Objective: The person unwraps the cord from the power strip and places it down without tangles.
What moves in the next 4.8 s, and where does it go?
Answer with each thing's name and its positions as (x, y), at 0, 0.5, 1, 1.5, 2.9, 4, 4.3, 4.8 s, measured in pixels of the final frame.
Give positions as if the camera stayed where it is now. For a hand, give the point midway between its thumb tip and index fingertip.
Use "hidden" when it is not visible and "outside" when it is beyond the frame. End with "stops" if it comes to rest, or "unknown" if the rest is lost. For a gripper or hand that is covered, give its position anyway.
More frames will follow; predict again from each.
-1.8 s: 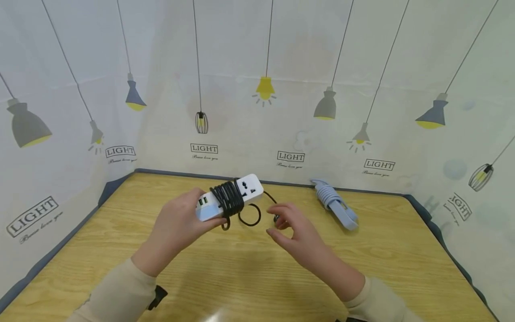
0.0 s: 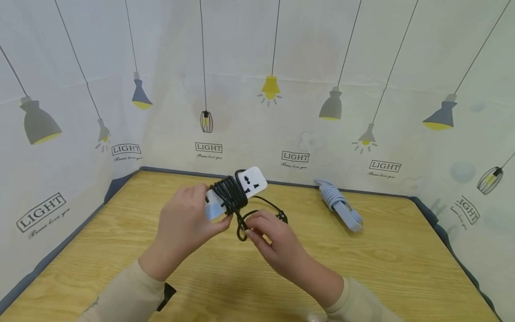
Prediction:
white power strip with black cord: (233, 193) (234, 201) (237, 214) (245, 223) (220, 200) (217, 207) (220, 212) (229, 222)
left hand: (221, 205) (222, 212) (227, 223) (232, 231) (213, 212) (209, 219) (212, 221) (218, 230)
right hand: (247, 228) (256, 220) (267, 207) (276, 196) (293, 211) (323, 200) (330, 196) (342, 189)

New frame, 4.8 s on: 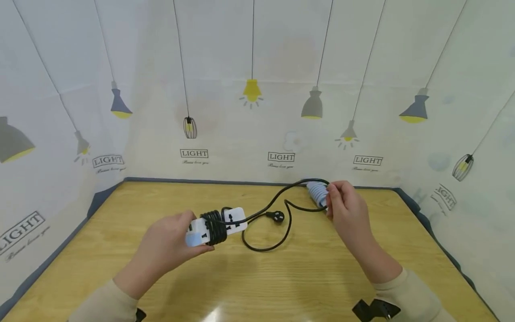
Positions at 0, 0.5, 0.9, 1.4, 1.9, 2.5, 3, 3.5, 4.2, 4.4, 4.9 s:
white power strip with black cord: (216, 227) (221, 226) (222, 234) (222, 242) (214, 225) (214, 210) (217, 207) (220, 203) (229, 206) (230, 204) (231, 201)
left hand: (206, 235) (211, 231) (211, 237) (210, 243) (205, 228) (206, 215) (210, 214) (212, 212) (223, 211) (224, 210) (225, 207)
right hand: (325, 186) (332, 179) (334, 173) (329, 176) (328, 187) (310, 207) (308, 204) (280, 207) (253, 206) (249, 204) (234, 211)

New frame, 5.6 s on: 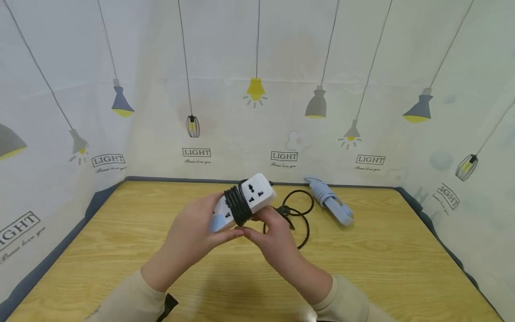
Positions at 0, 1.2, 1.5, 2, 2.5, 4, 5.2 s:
white power strip with black cord: (240, 204) (236, 204) (236, 208) (232, 221) (235, 232) (211, 214) (211, 226)
left hand: (234, 211) (230, 213) (228, 215) (225, 229) (225, 237) (205, 225) (203, 234)
right hand: (242, 216) (243, 232) (250, 231) (257, 220) (271, 207) (292, 217) (314, 199)

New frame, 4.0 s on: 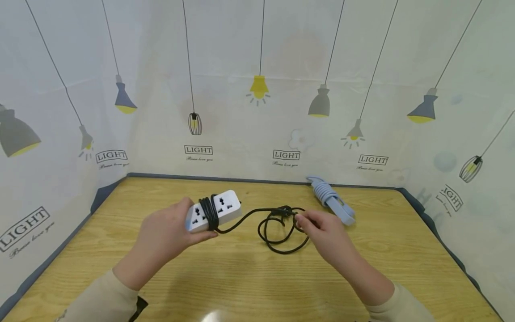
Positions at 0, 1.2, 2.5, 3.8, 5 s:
white power strip with black cord: (212, 212) (213, 224) (217, 230) (198, 199) (216, 189)
left hand: (207, 223) (204, 232) (210, 235) (196, 207) (214, 197)
right hand: (294, 217) (317, 199) (330, 185) (310, 196) (237, 211)

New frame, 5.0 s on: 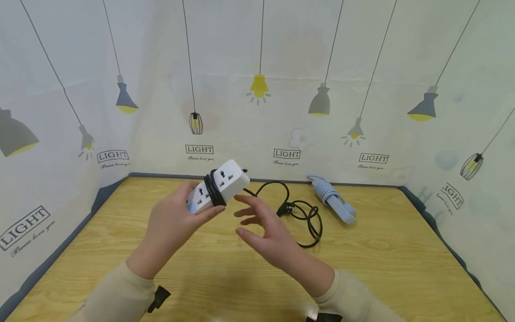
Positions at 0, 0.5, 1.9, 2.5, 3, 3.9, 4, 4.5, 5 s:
white power strip with black cord: (216, 188) (225, 189) (220, 194) (227, 215) (225, 218) (214, 205) (213, 205) (208, 206) (207, 208)
left hand: (215, 195) (223, 197) (216, 202) (221, 221) (220, 225) (211, 213) (211, 212) (207, 215) (204, 219)
right hand: (237, 210) (231, 202) (238, 217) (254, 203) (259, 198) (265, 217) (266, 218) (274, 224) (280, 222)

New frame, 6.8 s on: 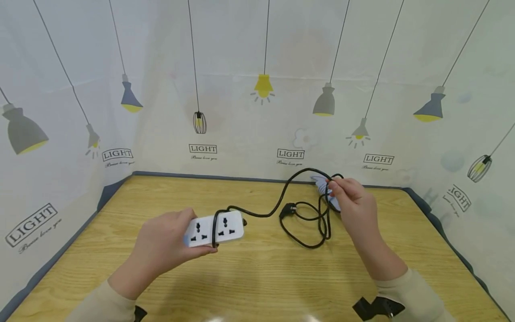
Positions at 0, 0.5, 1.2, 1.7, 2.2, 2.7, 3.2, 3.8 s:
white power strip with black cord: (214, 229) (208, 215) (209, 205) (212, 199) (221, 198) (236, 193) (248, 187) (249, 188)
left hand: (207, 235) (203, 224) (206, 214) (210, 209) (218, 207) (232, 204) (243, 197) (244, 197)
right hand: (326, 181) (319, 189) (294, 207) (287, 211) (284, 206) (267, 212) (256, 210) (269, 209)

